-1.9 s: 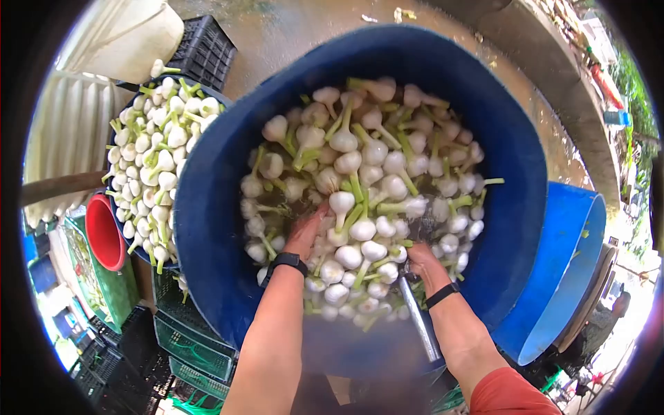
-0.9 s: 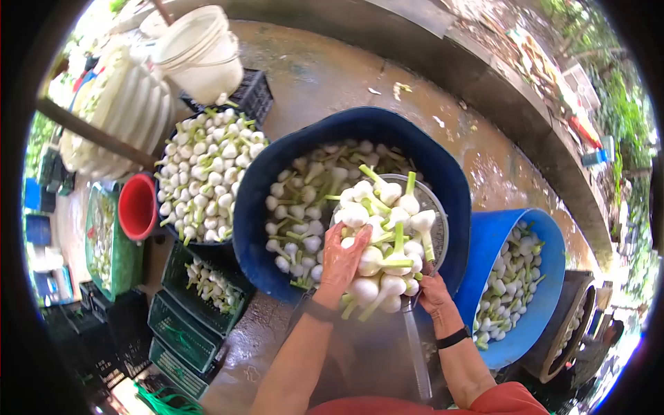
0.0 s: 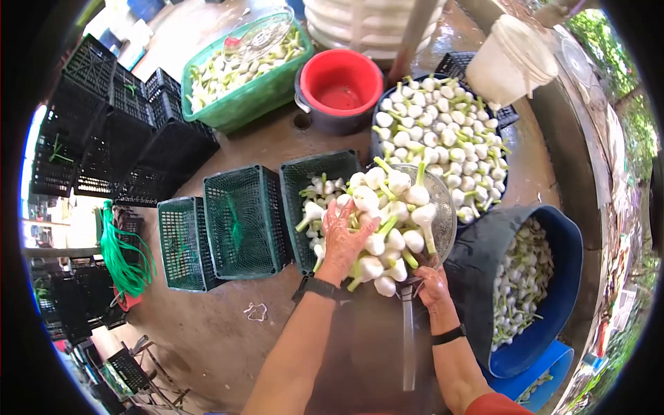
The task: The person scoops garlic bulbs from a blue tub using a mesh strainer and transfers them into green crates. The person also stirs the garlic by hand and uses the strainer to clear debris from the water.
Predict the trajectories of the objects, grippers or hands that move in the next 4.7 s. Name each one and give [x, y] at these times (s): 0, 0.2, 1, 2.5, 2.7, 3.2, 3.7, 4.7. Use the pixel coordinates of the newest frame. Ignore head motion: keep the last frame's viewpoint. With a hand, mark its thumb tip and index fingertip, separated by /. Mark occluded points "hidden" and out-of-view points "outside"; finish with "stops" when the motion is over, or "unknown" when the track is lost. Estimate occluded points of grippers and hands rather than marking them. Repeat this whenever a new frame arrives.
metal mesh strainer with long handle: [405, 220] [378, 210] [286, 210] [533, 300] [508, 297] [521, 294] [551, 304] [254, 226]
scoop of white garlic bulbs: [384, 223] [371, 214] [299, 227] [238, 223] stops
scoop of white garlic bulbs: hidden hidden hidden hidden [459, 287] [468, 293] [504, 294] [285, 223]
left hand: [376, 222]/[353, 199] [350, 210]/[336, 193] [261, 248]/[243, 230] [507, 246]/[488, 226] [510, 253]/[493, 239] [527, 264]/[515, 252] [561, 282]/[557, 263] [212, 226]/[209, 218]
right hand: [415, 273]/[421, 246] [390, 247]/[395, 224] [301, 244]/[306, 217] [531, 320]/[537, 309] [504, 312]/[507, 304] [518, 320]/[517, 308] [543, 341]/[547, 323] [272, 265]/[276, 233]

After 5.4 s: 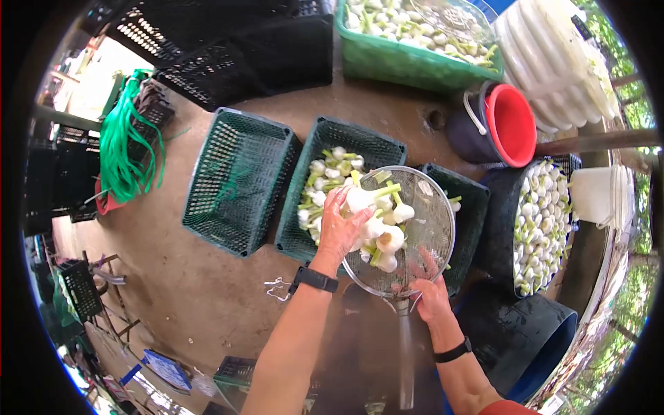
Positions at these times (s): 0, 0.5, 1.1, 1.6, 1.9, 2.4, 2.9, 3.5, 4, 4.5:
metal mesh strainer with long handle: [398, 230] [301, 202] [550, 307] [546, 383] [527, 371] [515, 338] [529, 347] [534, 363] [540, 365] [377, 329]
scoop of white garlic bulbs: [373, 220] [240, 174] stops
scoop of white garlic bulbs: hidden hidden hidden hidden hidden [524, 331] [544, 339] [545, 366] [551, 368] [376, 326]
left hand: [369, 212]/[350, 190] [170, 222]/[160, 206] [445, 329]/[444, 316] [559, 339]/[571, 322] [555, 316]/[560, 303] [558, 313]/[559, 306] [558, 313]/[560, 306] [557, 315]/[561, 303] [428, 371]/[419, 358] [267, 412]/[262, 403]
right hand: [415, 285]/[420, 249] [315, 238]/[331, 202] [531, 354]/[538, 329] [533, 398]/[538, 395] [517, 385]/[524, 381] [512, 341]/[511, 338] [522, 362]/[522, 355] [523, 386]/[523, 380] [529, 398]/[535, 383] [411, 373]/[415, 331]

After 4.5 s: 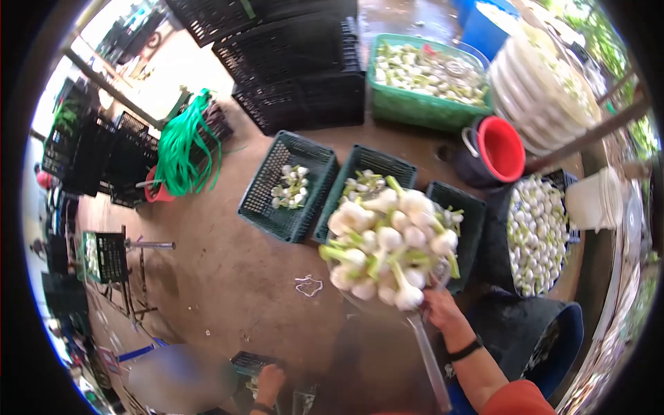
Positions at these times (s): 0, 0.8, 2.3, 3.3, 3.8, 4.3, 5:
metal mesh strainer with long handle: [390, 257] [419, 246] [531, 355] [538, 375] [403, 293] [352, 237] [310, 189]
scoop of white garlic bulbs: [389, 244] [354, 201] hidden hidden hidden hidden hidden
scoop of white garlic bulbs: hidden hidden [532, 344] [539, 368] [375, 282] [333, 226] [301, 180]
left hand: [283, 374]/[279, 367] [284, 346]/[283, 341] [546, 318]/[555, 306] [325, 378]/[323, 371] outside unknown
right hand: [416, 294]/[417, 267] [436, 283]/[437, 267] [522, 373]/[522, 364] [519, 412]/[530, 391] [428, 346]/[424, 311] unknown

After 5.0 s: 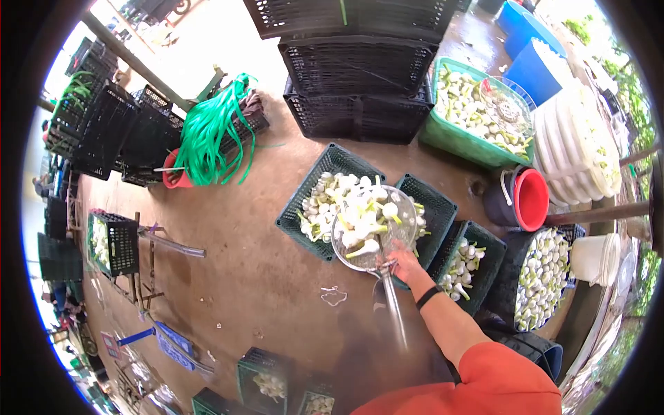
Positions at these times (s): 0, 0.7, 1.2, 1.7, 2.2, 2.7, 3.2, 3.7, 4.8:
metal mesh strainer with long handle: [375, 228] [433, 281] [443, 272] [416, 242] [431, 275] [469, 401] outside outside [349, 413]
scoop of white garlic bulbs: [365, 218] [427, 267] [433, 253] [409, 232] [411, 227] hidden hidden hidden hidden
left hand: outside/[322, 410] [307, 405]/[306, 400] [314, 398]/[313, 394] [321, 393]/[320, 388] [308, 404]/[307, 398] [275, 368]/[275, 361] unknown
right hand: [390, 259]/[391, 241] [441, 313]/[444, 294] [447, 303]/[452, 288] [428, 274]/[432, 255] [435, 307]/[442, 292] outside/[458, 409] outside outside [347, 413]/[342, 408]

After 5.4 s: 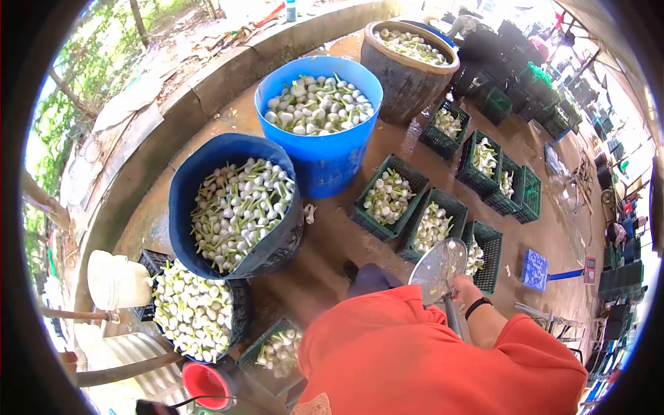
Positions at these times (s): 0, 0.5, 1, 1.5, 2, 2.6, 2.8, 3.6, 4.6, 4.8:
metal mesh strainer with long handle: [438, 271] [436, 160] [372, 83] [361, 76] [355, 96] [351, 105] [346, 114] [340, 89] [433, 119] [430, 158]
scoop of white garlic bulbs: hidden hidden hidden hidden hidden [336, 123] [336, 127] [331, 108] [418, 130] [418, 169]
left hand: [169, 328]/[172, 333] [242, 242]/[241, 239] [303, 120]/[297, 120] [299, 96]/[284, 104] [307, 108]/[287, 108] [314, 106]/[304, 110] [309, 121]/[311, 117] [317, 88]/[311, 91] [411, 104]/[408, 94] [409, 147]/[403, 145]
right hand: [449, 286]/[450, 282] [452, 190]/[454, 174] [391, 101]/[391, 91] [367, 89]/[373, 75] [362, 103]/[365, 95] [355, 112]/[358, 108] [350, 121]/[352, 121] [345, 97]/[348, 94] [435, 136]/[444, 133] [430, 172]/[436, 168]

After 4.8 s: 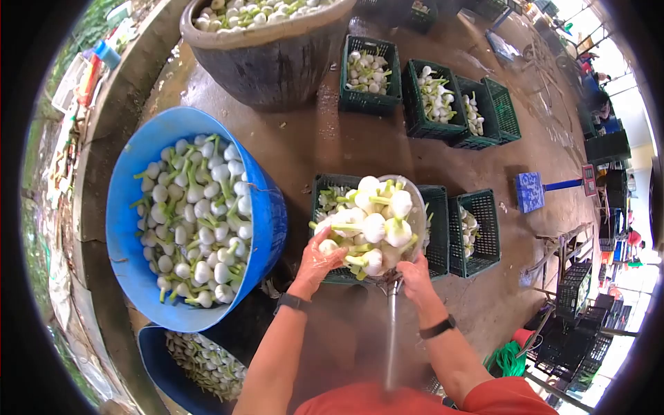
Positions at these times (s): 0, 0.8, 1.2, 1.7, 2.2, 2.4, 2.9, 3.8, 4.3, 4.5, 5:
metal mesh strainer with long handle: [384, 225] [366, 177] [172, 145] [214, 156] [213, 173] [192, 174] [168, 173] [469, 231] [479, 235] [432, 179] [183, 158]
scoop of white garlic bulbs: [368, 226] [342, 223] [342, 223] [342, 223] [342, 223] [342, 223] [342, 223] [342, 223] [342, 223] [342, 223] hidden
scoop of white garlic bulbs: hidden hidden hidden hidden [207, 189] [192, 190] [168, 194] [453, 226] [430, 223] hidden hidden
left hand: [346, 251]/[331, 229] [229, 285]/[231, 257] [155, 245]/[146, 247] [167, 206]/[167, 212] [187, 205]/[188, 200] [173, 199]/[179, 199] [137, 199]/[139, 193] [441, 227]/[423, 203] [357, 289]/[355, 273] [227, 266]/[230, 242] [157, 251]/[152, 262]
right hand: [395, 264]/[400, 238] [393, 240]/[401, 194] [201, 179]/[191, 138] [225, 178]/[227, 150] [222, 197]/[227, 179] [202, 198]/[209, 175] [183, 217]/[189, 174] [467, 265]/[481, 242] [475, 274]/[487, 254] [441, 253]/[456, 209] [213, 186]/[200, 146]

